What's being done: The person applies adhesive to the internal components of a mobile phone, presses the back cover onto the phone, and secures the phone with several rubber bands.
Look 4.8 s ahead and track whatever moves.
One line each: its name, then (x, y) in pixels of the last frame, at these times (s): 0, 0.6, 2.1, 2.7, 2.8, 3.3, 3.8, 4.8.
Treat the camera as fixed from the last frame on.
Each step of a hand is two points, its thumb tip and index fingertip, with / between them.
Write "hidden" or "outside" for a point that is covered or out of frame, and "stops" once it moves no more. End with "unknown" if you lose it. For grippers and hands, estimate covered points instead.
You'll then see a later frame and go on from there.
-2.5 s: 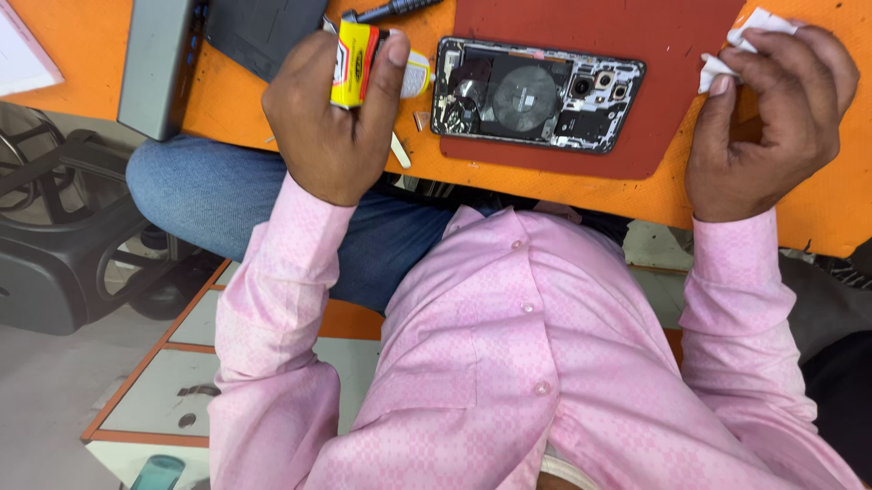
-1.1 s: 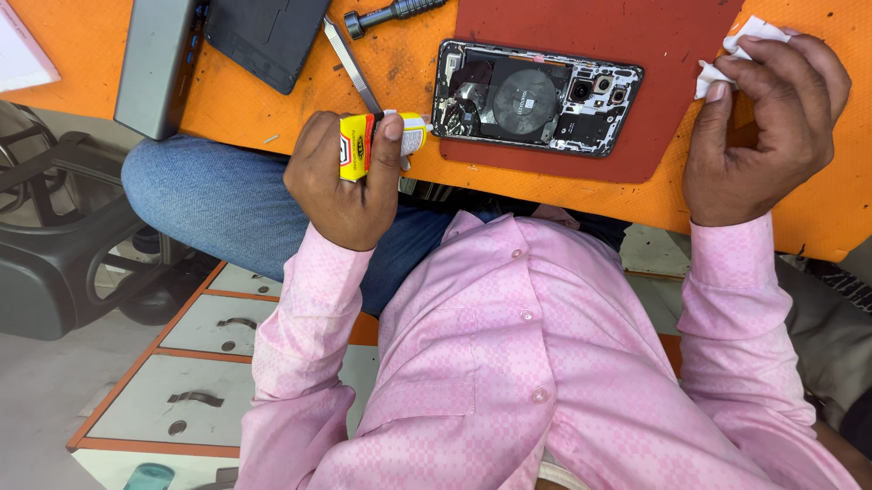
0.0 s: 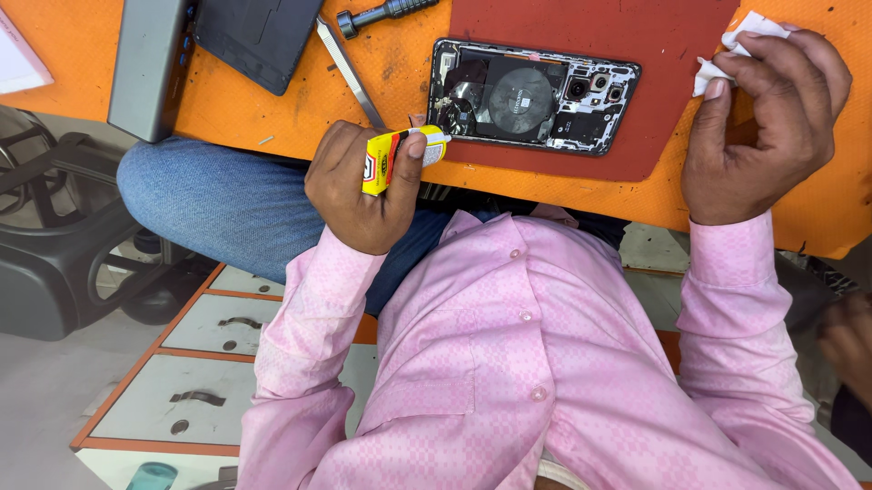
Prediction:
yellow and white glue tube: (403, 154) (421, 159) (466, 162) (479, 166) (482, 169) (500, 170) (516, 174) (547, 174)
left hand: (418, 135)/(397, 147) (443, 142)/(423, 146) (488, 150)/(466, 149) (506, 160)/(478, 152) (508, 162)/(482, 156) (528, 167)/(499, 161) (544, 171)/(517, 161) (574, 173)/(549, 161)
right hand: (725, 103)/(716, 78) (717, 104)/(713, 75) (707, 104)/(705, 77) (699, 103)/(696, 76) (698, 104)/(697, 77) (702, 110)/(700, 80) (698, 102)/(693, 84) (700, 101)/(696, 83)

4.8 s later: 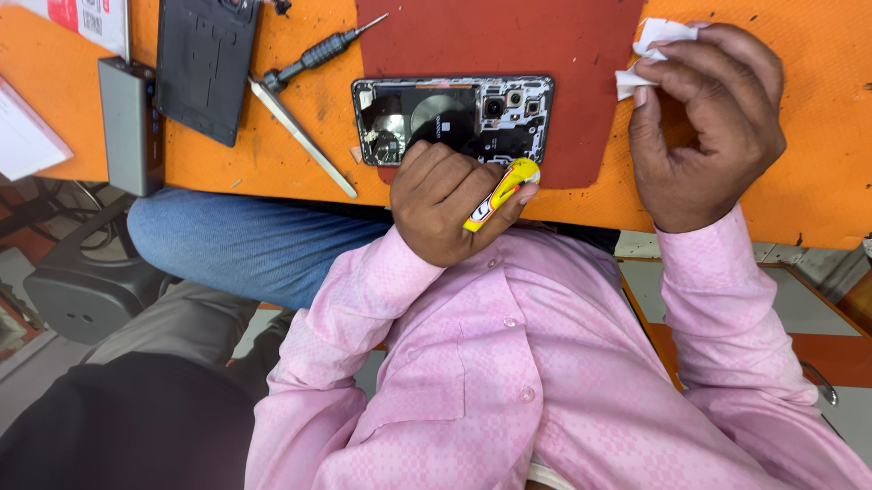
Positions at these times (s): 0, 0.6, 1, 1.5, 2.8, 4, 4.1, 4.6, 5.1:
yellow and white glue tube: (501, 191) (503, 183) (500, 174) (499, 161) (507, 131) (464, 119) (466, 119) (491, 130) (597, 161)
left hand: (529, 186)/(500, 178) (535, 177)/(503, 169) (538, 163)/(503, 159) (536, 154)/(497, 151) (549, 123)/(511, 117) (417, 123)/(407, 78) (408, 138)/(383, 66) (504, 181)/(446, 110) (488, 247)/(534, 145)
right hand: (656, 93)/(644, 77) (653, 96)/(646, 81) (648, 100)/(639, 82) (641, 105)/(633, 92) (639, 103)/(637, 97) (663, 104)/(667, 78) (672, 99)/(675, 73) (610, 149)/(647, 95) (657, 147)/(641, 104)

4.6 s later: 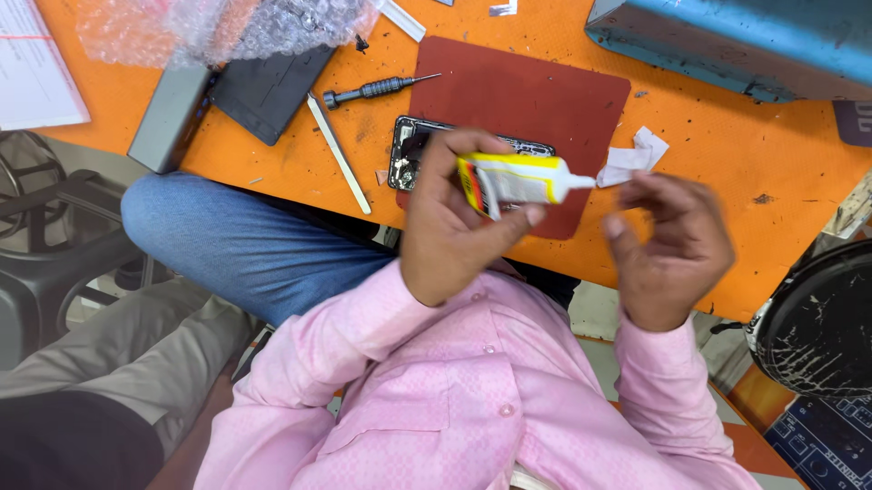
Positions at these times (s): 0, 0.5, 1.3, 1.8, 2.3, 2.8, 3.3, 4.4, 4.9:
yellow and white glue tube: (518, 180) (595, 221) (645, 98) (661, 107) stops
dark phone back cover: (270, 90) (270, 90) (270, 90) (279, 65) (238, 127) (344, 218) (386, 238) (531, 170) (533, 169)
left hand: (535, 215)/(501, 151) (513, 266)/(562, 192) (298, 152)/(263, 121) (255, 130)/(252, 94) (154, 182)/(142, 156) (364, 290)/(309, 243) (258, 309)/(419, 234) (487, 205)/(535, 126) (495, 206)/(541, 123)
right hand: (612, 211)/(643, 177) (650, 213)/(639, 182) (661, 113)/(692, 98) (689, 129)/(747, 103) (554, 199)/(629, 112) (270, 267)/(295, 69) (717, 202)/(617, 180) (597, 213)/(659, 154) (583, 206)/(645, 144)

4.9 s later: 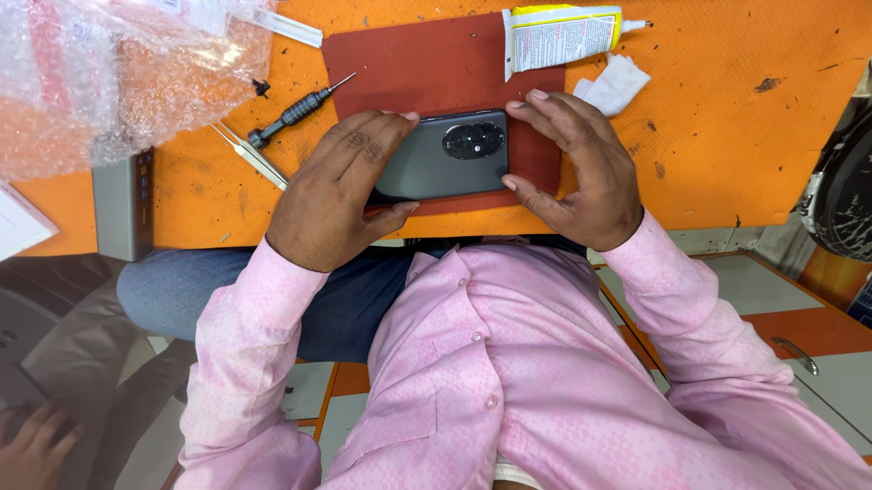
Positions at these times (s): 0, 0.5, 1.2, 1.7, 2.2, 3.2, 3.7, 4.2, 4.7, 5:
dark phone back cover: (436, 158) (436, 156) (437, 156) (419, 165) (417, 165) (407, 163) (427, 177) hidden hidden hidden
black smartphone: (316, 202) (316, 202) (316, 202) (316, 202) (316, 202) (316, 202) (415, 187) (430, 177) (402, 185) (398, 178)
left hand: (412, 208)/(410, 115) (410, 207)/(412, 116) (408, 208)/(417, 133) (368, 174)/(382, 133) (364, 185)/(365, 153) (402, 185)/(397, 145) (395, 195)/(400, 156) (416, 213)/(412, 187) (392, 214)/(409, 194) (393, 215)/(406, 192)
right hand: (506, 177)/(535, 96) (506, 177)/(533, 96) (507, 173)/(521, 99) (486, 189)/(481, 122) (487, 187)/(477, 143) (470, 184)/(449, 128) (475, 178)/(465, 133) (453, 183)/(456, 157) (437, 215)/(433, 139) (475, 188)/(475, 140)

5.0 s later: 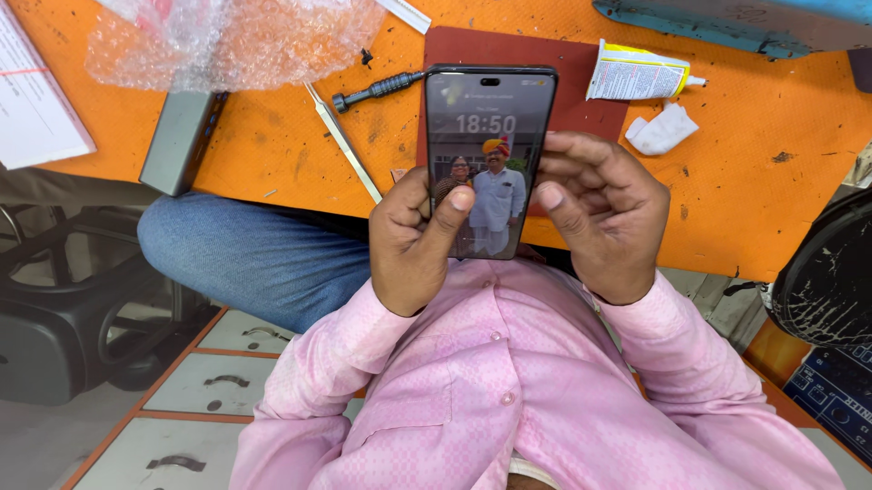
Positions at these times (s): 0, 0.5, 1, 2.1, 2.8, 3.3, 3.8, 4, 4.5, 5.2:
black smartphone: (485, 161) (505, 165) (515, 156) (636, 171) (638, 152) (627, 155) (607, 160) (613, 157) (600, 156) (594, 167)
bunch of orange and yellow rubber bands: hidden hidden hidden hidden hidden hidden hidden hidden (248, 207) (515, 28)
left hand: (464, 196)/(473, 179) (480, 200)/(487, 181) (477, 201)/(464, 208) (200, 163)/(244, 147) (262, 224)/(242, 205) (307, 170)/(282, 142) (315, 138)/(301, 125) (300, 149)/(287, 139) (240, 206)/(234, 198) (508, 28)/outside
right hand: (545, 187)/(549, 145) (524, 194)/(505, 163) (519, 168)/(500, 161) (657, 174)/(631, 157) (654, 157)/(639, 151) (631, 163)/(613, 158) (627, 158)/(608, 147) (632, 157)/(614, 146) (617, 165)/(603, 152) (613, 174)/(594, 163)

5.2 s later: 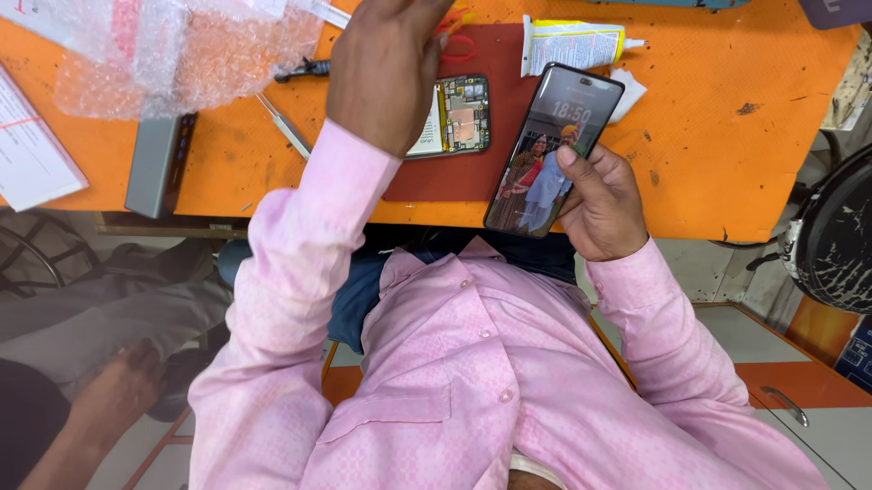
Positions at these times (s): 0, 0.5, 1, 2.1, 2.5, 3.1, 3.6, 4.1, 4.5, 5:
black smartphone: (552, 150) (549, 151) (547, 152) (482, 178) (467, 181) (345, 183) (346, 172) (430, 168) (429, 168) (454, 175)
wooden desk drawer: (174, 226) (218, 228) hidden hidden hidden hidden hidden hidden hidden hidden
bunch of orange and yellow rubber bands: (454, 30) (419, 5) stops
single red rubber band: hidden (446, 48) (446, 48) (446, 48) (446, 48) (437, 51) (435, 48) (480, 106) (521, 160) (531, 167)
left hand: (441, 29)/outside (192, 249)/(167, 246) (193, 262)/(242, 213) (475, 205)/(468, 192) (462, 206)/(459, 201) (359, 204)/(359, 181) (363, 198)/(362, 172) (426, 190)/(441, 160) (429, 191)/(445, 161) (445, 204)/(437, 167)
right hand: (568, 154)/(549, 146) (563, 153)/(546, 142) (559, 155)/(542, 147) (497, 186)/(478, 174) (500, 181)/(470, 165) (464, 49)/(459, 36) (465, 47)/(469, 44) (466, 133)/(472, 106) (562, 156)/(540, 180) (480, 310)/(518, 58)

